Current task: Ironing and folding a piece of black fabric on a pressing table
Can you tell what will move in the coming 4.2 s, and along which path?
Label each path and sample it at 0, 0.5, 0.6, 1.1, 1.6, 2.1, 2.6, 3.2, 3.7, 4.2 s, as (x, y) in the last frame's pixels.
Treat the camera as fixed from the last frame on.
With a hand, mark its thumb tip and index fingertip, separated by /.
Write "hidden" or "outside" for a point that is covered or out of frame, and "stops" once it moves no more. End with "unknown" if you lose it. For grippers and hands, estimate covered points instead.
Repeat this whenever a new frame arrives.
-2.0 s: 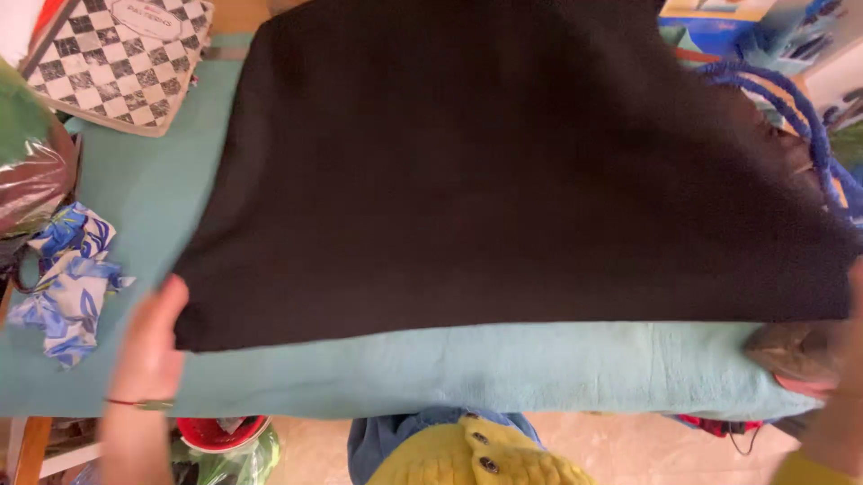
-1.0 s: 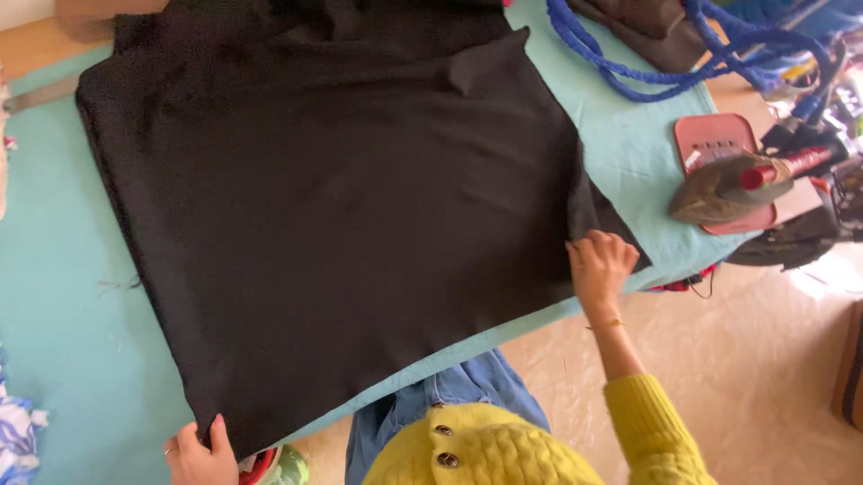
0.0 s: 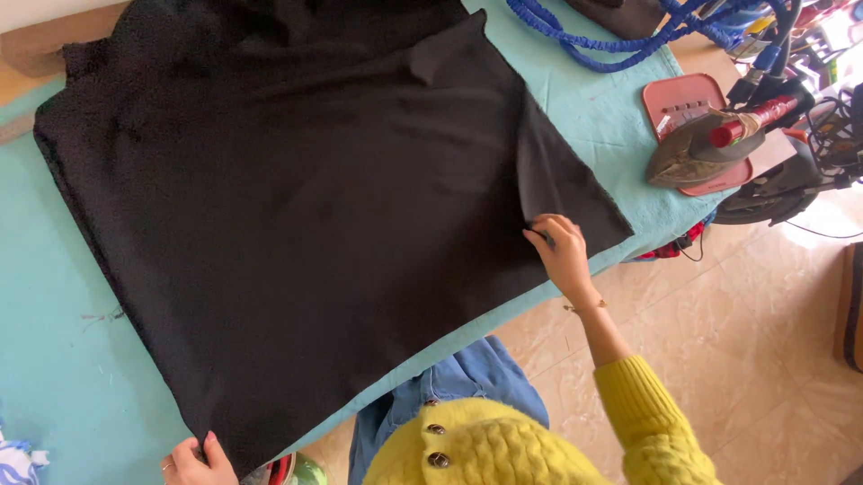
black fabric: (317, 209) (318, 218) (319, 217) (317, 215) (330, 215) (330, 214) (310, 140) (301, 166) (324, 200) (335, 195)
left hand: (211, 433)/(197, 443) (198, 442)/(189, 451) (209, 434)/(193, 449) (199, 441)/(197, 448) (170, 454)/(171, 455) outside/(108, 481) outside (49, 378)/(61, 395) (190, 412)/(171, 450) (206, 435)/(185, 474)
right hand: (533, 227)/(539, 229) (613, 221)/(624, 224) (611, 220)/(624, 221) (599, 216)/(610, 222) (661, 201)/(660, 208) (719, 133)/(689, 114) unknown

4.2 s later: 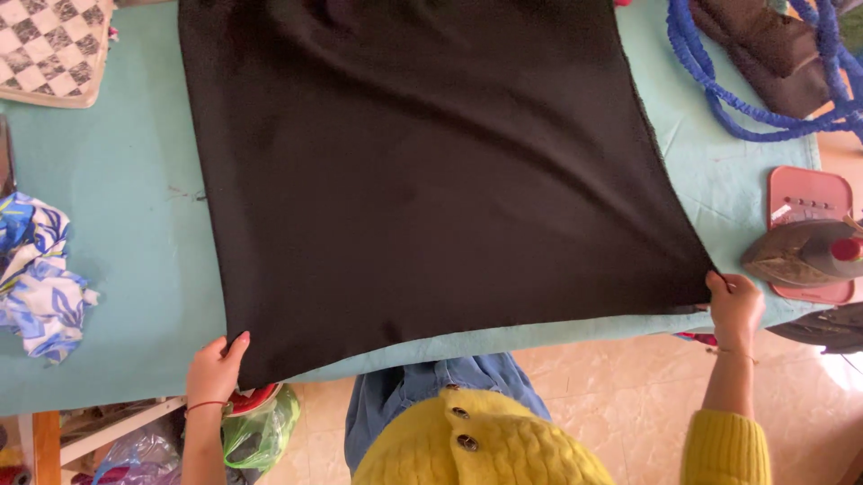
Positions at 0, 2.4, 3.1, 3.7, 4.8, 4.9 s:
black fabric: (438, 162) (406, 7) (431, 135) (434, 163) (451, 178) (451, 178)
left hand: (246, 335)/(218, 362) (15, 94)/(1, 93) (214, 281)/(193, 307) (232, 327)/(211, 324) (537, 274)/(527, 237) (601, 278)/(597, 238)
right hand: (710, 272)/(712, 279) (815, 49)/(834, 33) (712, 215)/(714, 223) (698, 270)/(717, 262) (607, 298)/(616, 262) (629, 326)/(616, 296)

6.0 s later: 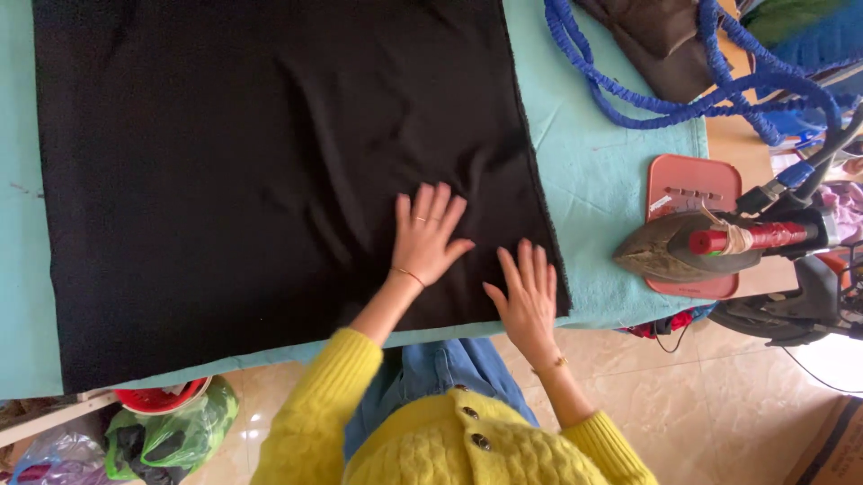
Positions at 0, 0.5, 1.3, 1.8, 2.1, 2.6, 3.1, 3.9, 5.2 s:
steam iron with red handle and blue hose: (704, 248) (704, 248) (704, 248) (704, 248) (704, 248) (715, 234) (550, 241) (505, 262) (520, 275)
left hand: (471, 245)/(462, 199) (357, 234)/(334, 197) (157, 198)/(123, 174) (201, 257)/(171, 226) (188, 303)/(151, 278) (467, 357)/(462, 318) (478, 383)/(471, 346) (481, 380)/(479, 358) (432, 365)/(418, 349)
right hand: (484, 287)/(502, 249) (418, 237)/(426, 197) (393, 120)/(396, 83) (446, 220)/(462, 185) (552, 283)/(580, 254) (711, 237)/(721, 222) (521, 271)/(546, 224) (471, 300)/(488, 267) (485, 318)/(509, 281)

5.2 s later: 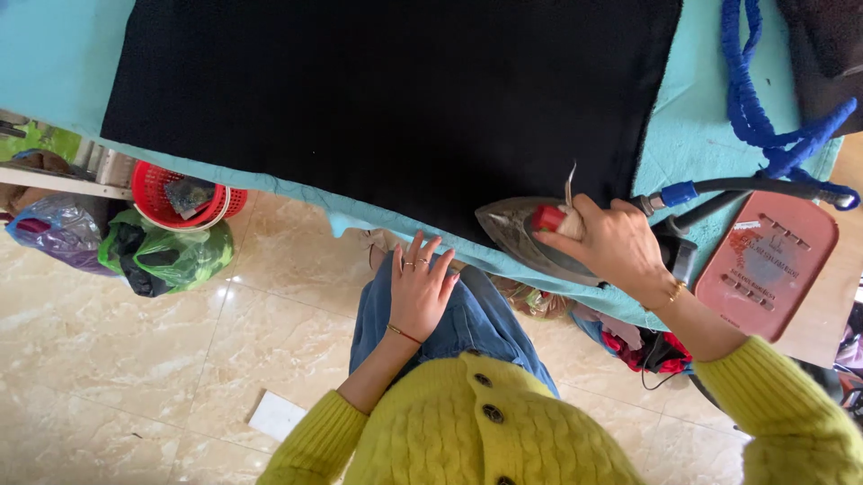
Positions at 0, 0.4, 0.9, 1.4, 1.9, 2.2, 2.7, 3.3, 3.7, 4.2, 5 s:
black fabric: (384, 81) (384, 81) (384, 81) (384, 81) (384, 81) (384, 81) (384, 81) (384, 81) (384, 81) (306, 10) (321, 17)
steam iron with red handle and blue hose: (566, 240) (531, 186) (501, 198) (496, 203) (491, 224) (429, 175) (403, 175) (393, 181) (361, 174) (349, 145) (328, 167)
left hand: (457, 274)/(452, 252) (456, 275)/(451, 256) (444, 267)/(439, 254) (444, 266)/(439, 256) (429, 265)/(419, 246) (423, 268)/(415, 247) (417, 259)/(413, 244) (330, 201)/(294, 179) (178, 120)/(141, 93) (134, 94)/(120, 97) (126, 98)/(121, 107)
right hand: (540, 244)/(582, 219) (495, 179)/(537, 148) (469, 201)/(499, 176) (471, 210)/(499, 175) (472, 226)/(511, 199) (405, 173)/(444, 139) (385, 167)/(422, 136) (386, 170)/(414, 137) (396, 176)/(418, 142) (394, 155)/(433, 145) (365, 199)/(399, 179)

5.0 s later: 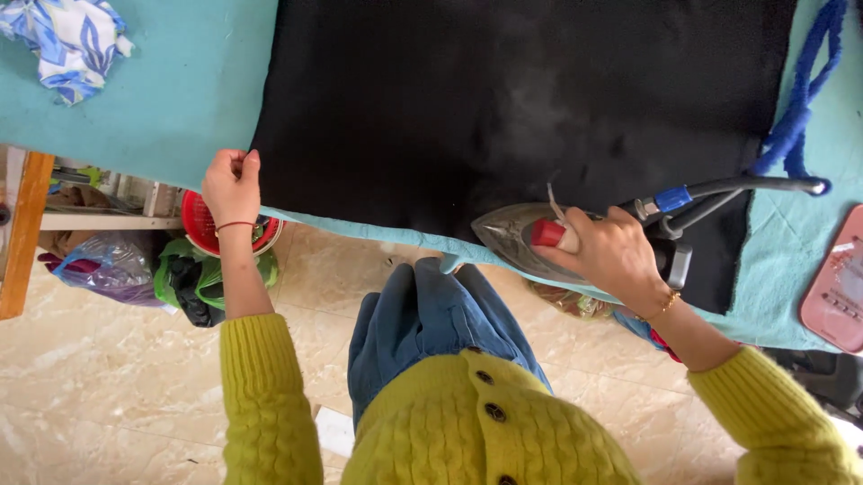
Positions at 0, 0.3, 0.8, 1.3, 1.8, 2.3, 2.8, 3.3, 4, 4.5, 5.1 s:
black fabric: (519, 88) (513, 85) (514, 78) (508, 68) (502, 64) (494, 49) (493, 52) (477, 58) (460, 63) (454, 59) (391, 48)
steam iron with red handle and blue hose: (560, 242) (558, 241) (557, 242) (542, 217) (488, 138) (484, 135) (484, 139) (466, 208) (460, 209) (477, 231) (403, 163)
right hand: (537, 252)/(573, 232) (537, 254)/(574, 228) (539, 262)/(565, 227) (521, 216)/(558, 188) (450, 107)/(494, 108) (449, 105)/(494, 106) (445, 109)/(489, 108) (440, 218)/(469, 189) (439, 220)/(469, 187) (457, 253)/(479, 217) (368, 162)/(406, 132)

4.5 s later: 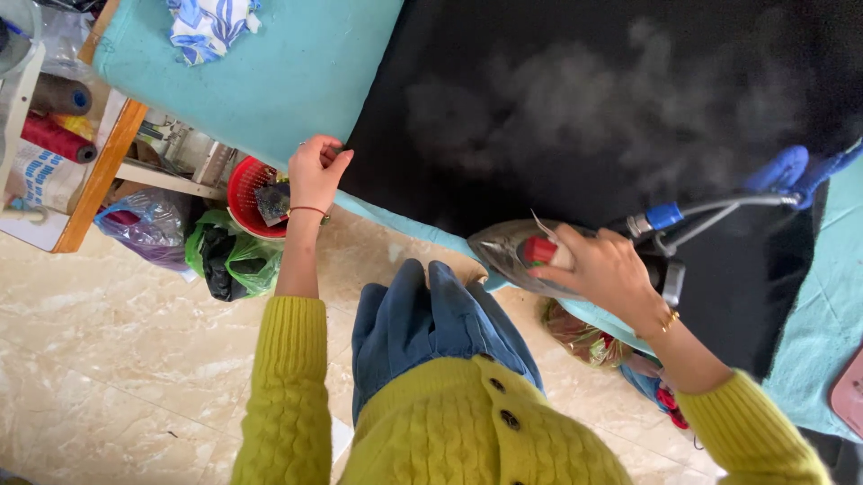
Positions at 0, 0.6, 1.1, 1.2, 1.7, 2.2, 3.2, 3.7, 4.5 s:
black fabric: (614, 101) (567, 81) stops
steam iron with red handle and blue hose: (560, 260) (504, 182) (469, 204) (468, 204) (469, 205) (440, 188) (410, 160) (432, 102) (426, 146)
left hand: (350, 153)/(340, 148) (349, 156)/(338, 150) (341, 154)/(334, 150) (336, 151)/(333, 147) (309, 147)/(312, 142) (310, 260)/(307, 254) (319, 167)/(320, 156) (363, 176)/(362, 172) (351, 133)/(354, 132)
right hand: (535, 278)/(563, 247) (472, 175)/(512, 154) (439, 210)/(470, 179) (439, 209)/(469, 176) (443, 210)/(471, 175) (407, 194)/(434, 166) (383, 172)/(411, 145) (403, 96)/(443, 80) (388, 157)/(426, 143)

